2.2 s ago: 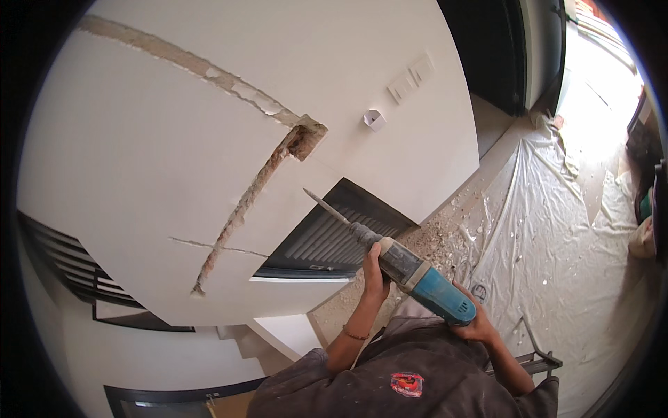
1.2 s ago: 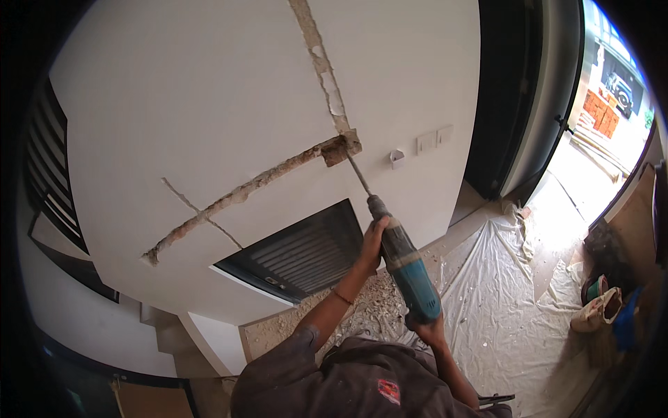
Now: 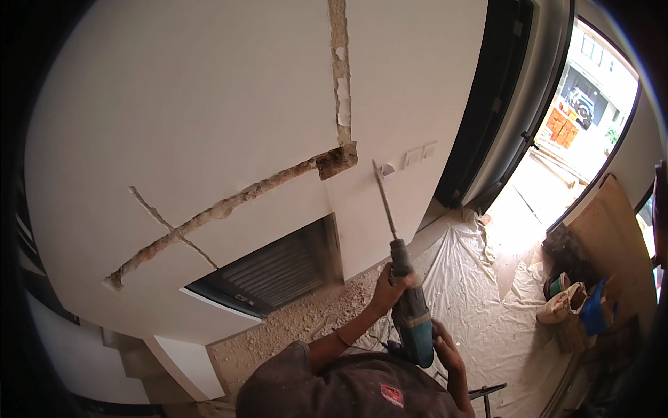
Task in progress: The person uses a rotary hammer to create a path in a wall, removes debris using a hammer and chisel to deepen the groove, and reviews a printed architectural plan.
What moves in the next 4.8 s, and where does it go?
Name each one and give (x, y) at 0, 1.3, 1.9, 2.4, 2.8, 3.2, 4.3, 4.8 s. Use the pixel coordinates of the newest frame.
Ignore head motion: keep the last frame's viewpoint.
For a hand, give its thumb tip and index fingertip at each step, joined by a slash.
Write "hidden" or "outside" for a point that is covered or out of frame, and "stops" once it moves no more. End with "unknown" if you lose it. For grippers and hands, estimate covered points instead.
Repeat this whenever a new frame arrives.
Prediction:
teal and grey rotary hammer: (409, 298) outside outside (379, 406) (383, 396) (330, 368) (324, 353) (312, 348)
left hand: (411, 277)/(406, 267) outside/(426, 394) outside outside (326, 387)/(316, 392) (287, 357)/(285, 363) (270, 348)/(266, 352) (259, 345)/(254, 347)
right hand: (439, 344)/(432, 319) (381, 417)/(407, 401) outside outside/(379, 405) (371, 398)/(347, 395) outside outside outside

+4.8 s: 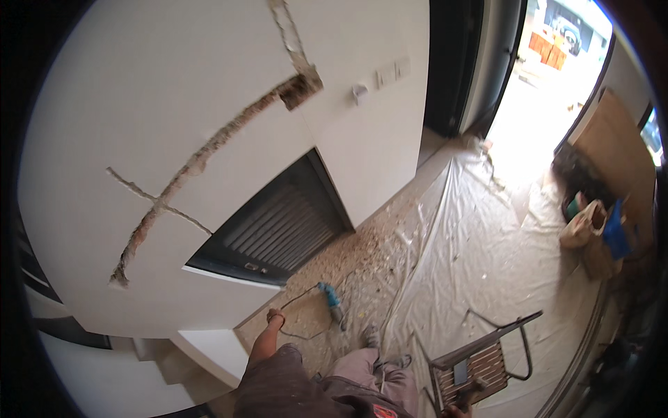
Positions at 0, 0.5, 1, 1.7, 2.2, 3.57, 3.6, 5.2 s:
wooden-handled ball-peen hammer: (464, 399) (398, 277) (440, 198) (448, 155) (430, 136) (452, 138) (453, 140) (393, 142)
steel hand chisel: hidden (388, 265) (331, 157) (333, 116) stops
left hand: (280, 310)/(276, 314) (383, 281)/(400, 282) (334, 157)/(342, 156) (329, 110)/(338, 110) (327, 107)/(334, 104) (321, 100)/(324, 102) (322, 98)/(325, 100) (322, 106)/(327, 103)
right hand: (452, 407)/(453, 402) (386, 284)/(387, 277) (433, 192)/(434, 191) (452, 152)/(440, 157) (439, 130)/(423, 146) (417, 137)/(413, 145) (421, 140)/(416, 144) (393, 152)/(394, 149)

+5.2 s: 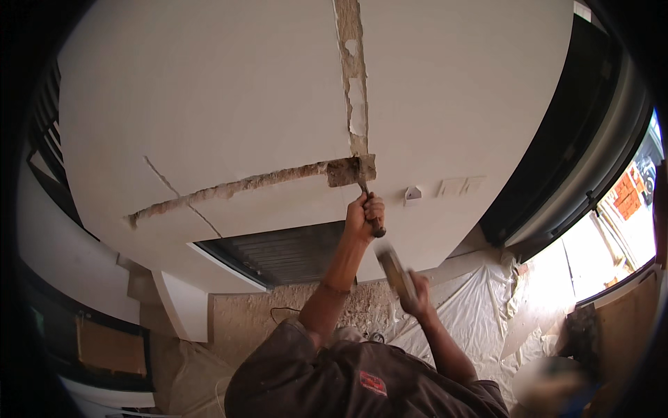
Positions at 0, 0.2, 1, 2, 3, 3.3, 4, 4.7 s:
wooden-handled ball-peen hammer: (400, 279) (407, 281) (416, 288) (435, 302) (405, 283) (405, 285) (418, 400) (404, 294)
steel hand chisel: (369, 207) (368, 207) (354, 208) (359, 213) (357, 222) (349, 227) (361, 209) (366, 203)
left hand: (365, 192)/(369, 196) (363, 189)/(367, 194) (344, 196)/(356, 201) (355, 196)/(361, 201) (363, 211)/(366, 222) (352, 212)/(355, 217) (360, 190)/(359, 196) (361, 183)/(362, 190)
right hand: (395, 286)/(401, 280) (399, 291)/(399, 283) (415, 301)/(410, 302) (431, 319)/(418, 314) (409, 292)/(398, 299) (409, 298)/(397, 303) (393, 408)/(394, 360) (378, 286)/(389, 281)

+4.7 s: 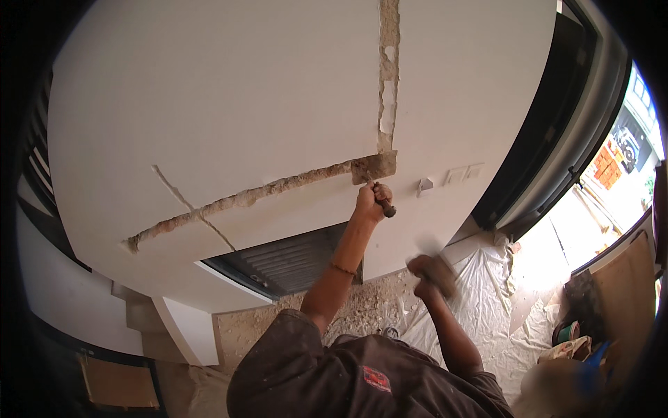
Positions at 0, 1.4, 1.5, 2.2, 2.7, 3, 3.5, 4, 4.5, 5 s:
wooden-handled ball-peen hammer: (435, 272) (483, 320) (456, 308) (419, 250) (399, 270) (412, 292) (440, 288) (415, 240) (394, 252) (390, 258)
steel hand chisel: (379, 196) (369, 205) (370, 203) (367, 201) (356, 207) (383, 225) (364, 207) (366, 200) (363, 199) (359, 206)
left hand: (371, 179)/(375, 185) (364, 188)/(366, 194) (363, 185)/(365, 190) (358, 180)/(361, 188) (359, 192)/(362, 200) (390, 210)/(393, 219) (360, 192)/(364, 197) (358, 183)/(363, 191) (358, 181)/(363, 193) (357, 190)/(362, 198)
right hand: (412, 268)/(418, 263) (471, 327)/(445, 292) (430, 282)/(424, 277) (417, 265)/(407, 273) (403, 284)/(402, 289) (415, 304)/(411, 312) (448, 307)/(429, 309) (418, 253)/(410, 268) (397, 267)/(398, 266) (395, 273)/(398, 271)

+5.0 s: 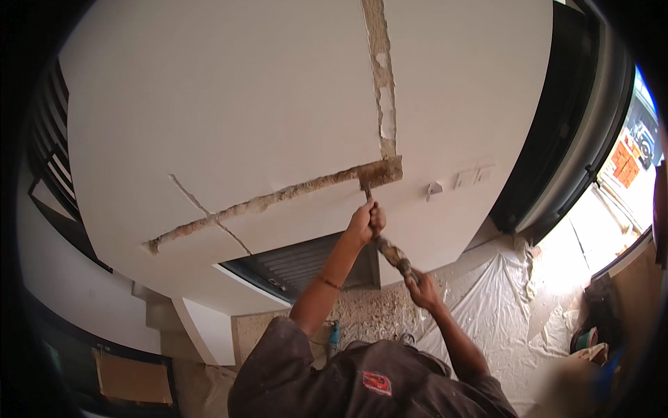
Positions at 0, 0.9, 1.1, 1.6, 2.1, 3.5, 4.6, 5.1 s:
wooden-handled ball-peen hammer: (400, 262) (429, 312) (429, 304) (506, 303) (538, 311) (403, 295) (469, 265) (418, 239)
steel hand chisel: (372, 211) (372, 213) (374, 213) (388, 200) (379, 210) (371, 227) (379, 202) (383, 198)
left hand: (369, 195)/(374, 203) (372, 198)/(378, 207) (369, 196)/(373, 205) (372, 183)/(378, 192) (366, 189)/(373, 197) (376, 215)/(376, 230) (370, 187)/(376, 194) (370, 182)/(376, 189)
right hand: (404, 277)/(408, 276) (433, 323)/(433, 334) (434, 315)/(431, 325) (459, 270)/(454, 270) (490, 292)/(483, 267) (409, 305)/(410, 304) (478, 280)/(460, 283) (423, 250)/(418, 258)

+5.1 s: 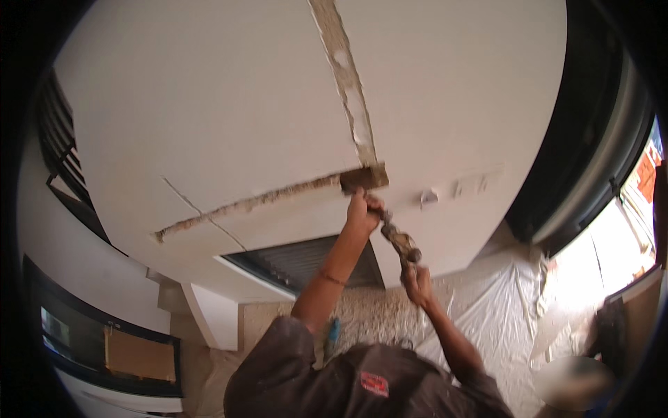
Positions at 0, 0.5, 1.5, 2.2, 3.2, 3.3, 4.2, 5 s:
wooden-handled ball-peen hammer: (404, 253) (378, 265) (398, 296) (439, 318) (478, 329) (472, 334) (533, 343) (453, 272)
steel hand chisel: (371, 206) (356, 212) (344, 241) (375, 225) (369, 208) (375, 208) (370, 198) (361, 212)
left hand: (359, 187)/(364, 196) (352, 191)/(354, 204) (351, 232)/(351, 243) (372, 208)/(379, 214) (362, 190)/(361, 196) (363, 191)/(363, 197) (363, 183)/(359, 191) (357, 193)/(355, 197)
right hand: (406, 266)/(404, 273) (385, 282)/(391, 275) (402, 310)/(403, 308) (443, 330)/(432, 338) (417, 307)/(420, 304) (405, 278)/(408, 273) (516, 362)/(486, 309) (453, 304)/(438, 296)

